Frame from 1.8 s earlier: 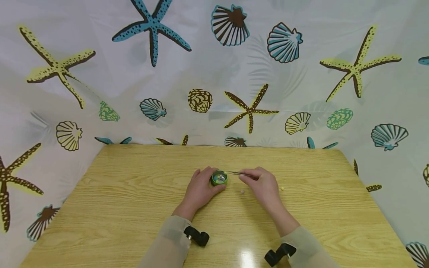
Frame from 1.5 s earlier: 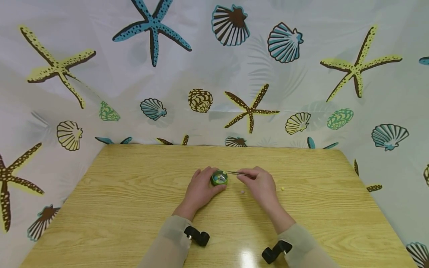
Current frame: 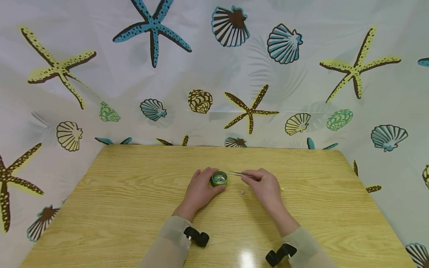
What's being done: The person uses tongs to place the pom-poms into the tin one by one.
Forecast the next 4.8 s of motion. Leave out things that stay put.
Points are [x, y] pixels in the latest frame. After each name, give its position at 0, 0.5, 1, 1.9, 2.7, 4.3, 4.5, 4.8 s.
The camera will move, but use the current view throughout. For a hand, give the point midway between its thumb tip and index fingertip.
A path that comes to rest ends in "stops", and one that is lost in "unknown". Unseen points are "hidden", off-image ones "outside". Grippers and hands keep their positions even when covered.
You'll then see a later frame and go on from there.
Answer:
metal tweezers: [243, 175] [250, 177] [262, 185] [260, 191] [258, 192] [253, 179] [250, 176] [245, 173]
pink pom-pom: [242, 192] [242, 192] [242, 192] [242, 192] [242, 192] [238, 177] [234, 174] [230, 172]
right hand: [228, 171] [235, 174] [244, 180] [242, 185] [241, 186] [238, 176] [236, 173] [232, 170]

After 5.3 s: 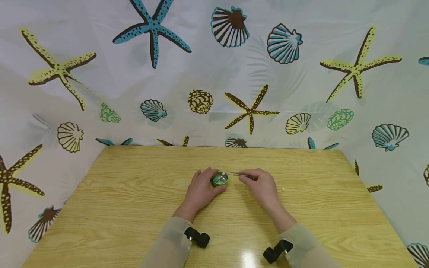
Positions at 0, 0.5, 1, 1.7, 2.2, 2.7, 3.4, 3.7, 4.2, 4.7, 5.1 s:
metal tweezers: [238, 174] [239, 177] [242, 178] [253, 175] [260, 177] [261, 180] stops
right hand: [225, 171] [226, 173] [228, 173] [238, 172] [244, 173] [244, 176] stops

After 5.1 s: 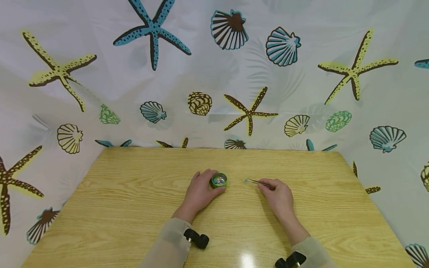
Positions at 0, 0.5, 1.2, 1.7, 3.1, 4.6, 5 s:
metal tweezers: [259, 182] [255, 180] [244, 175] [238, 175] [234, 178] [269, 179] [273, 181]
teal pom-pom: [245, 180] [242, 178] [230, 172] [225, 172] hidden hidden hidden
right hand: [242, 179] [240, 176] [229, 171] [223, 171] [218, 174] [250, 175] [255, 177]

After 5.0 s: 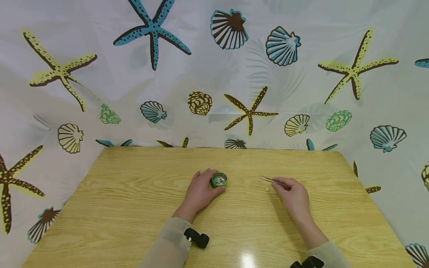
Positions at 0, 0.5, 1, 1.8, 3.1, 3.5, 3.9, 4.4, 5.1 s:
metal tweezers: [273, 181] [273, 183] [273, 183] [273, 184] [261, 178] [249, 176] [242, 176] [237, 177] [237, 180]
pink pom-pom: [259, 180] [259, 180] [259, 180] [260, 181] [248, 175] [236, 173] [229, 174] [224, 175] [222, 179]
right hand: [255, 176] [256, 178] [256, 178] [255, 179] [245, 175] [233, 173] [227, 173] [223, 174] [223, 176]

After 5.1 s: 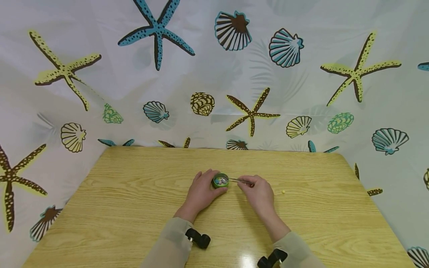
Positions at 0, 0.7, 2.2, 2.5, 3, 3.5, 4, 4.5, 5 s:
metal tweezers: [239, 181] [245, 180] [290, 181] [297, 183] [300, 187] [301, 191] [301, 192] [302, 193] [304, 194]
right hand: [225, 177] [230, 176] [271, 176] [277, 177] [279, 180] [279, 185] [279, 186] stops

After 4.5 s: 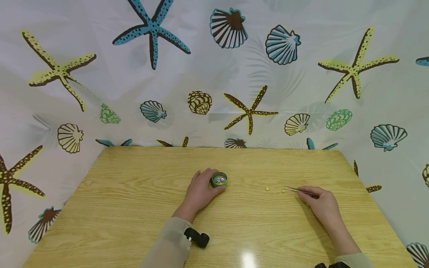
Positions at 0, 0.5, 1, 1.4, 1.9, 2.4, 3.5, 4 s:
metal tweezers: [300, 191] [302, 192] [303, 193] [302, 193] [301, 189] [293, 183] [258, 174] [246, 172]
yellow pom-pom: [284, 191] [284, 191] [284, 191] [285, 191] [284, 186] [276, 180] [242, 172] [231, 171]
right hand: [278, 185] [279, 187] [279, 187] [280, 188] [280, 184] [273, 178] [242, 171] [232, 170]

